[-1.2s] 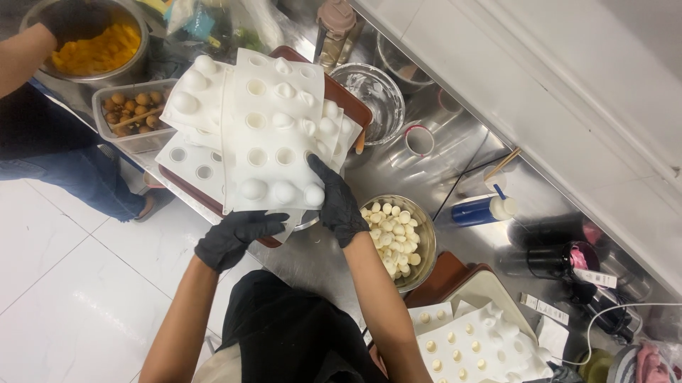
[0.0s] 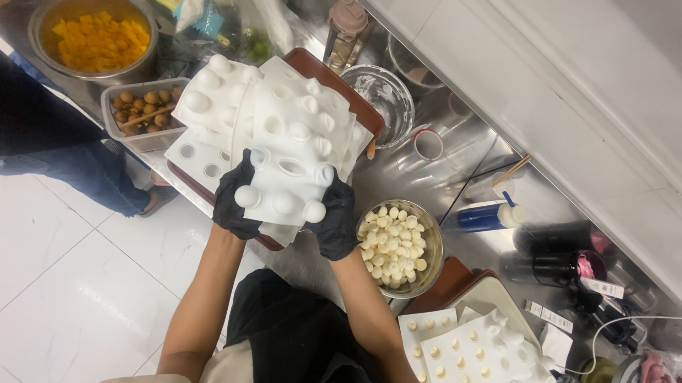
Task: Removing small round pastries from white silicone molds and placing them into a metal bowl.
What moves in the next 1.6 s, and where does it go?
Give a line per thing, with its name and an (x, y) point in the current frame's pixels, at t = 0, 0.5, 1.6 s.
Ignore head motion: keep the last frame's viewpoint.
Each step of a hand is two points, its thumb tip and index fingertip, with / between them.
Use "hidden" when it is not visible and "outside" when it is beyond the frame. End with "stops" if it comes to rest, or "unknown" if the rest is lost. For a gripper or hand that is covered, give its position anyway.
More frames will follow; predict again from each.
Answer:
white silicone mold: (290, 147) (297, 141) (298, 110)
stack of white silicone molds: (342, 126) (342, 126) (321, 177)
left hand: (269, 183)/(254, 148) (258, 159)/(265, 156) (260, 107)/(266, 95)
right hand: (307, 189)/(312, 166) (336, 152)/(319, 145) (346, 115)/(348, 91)

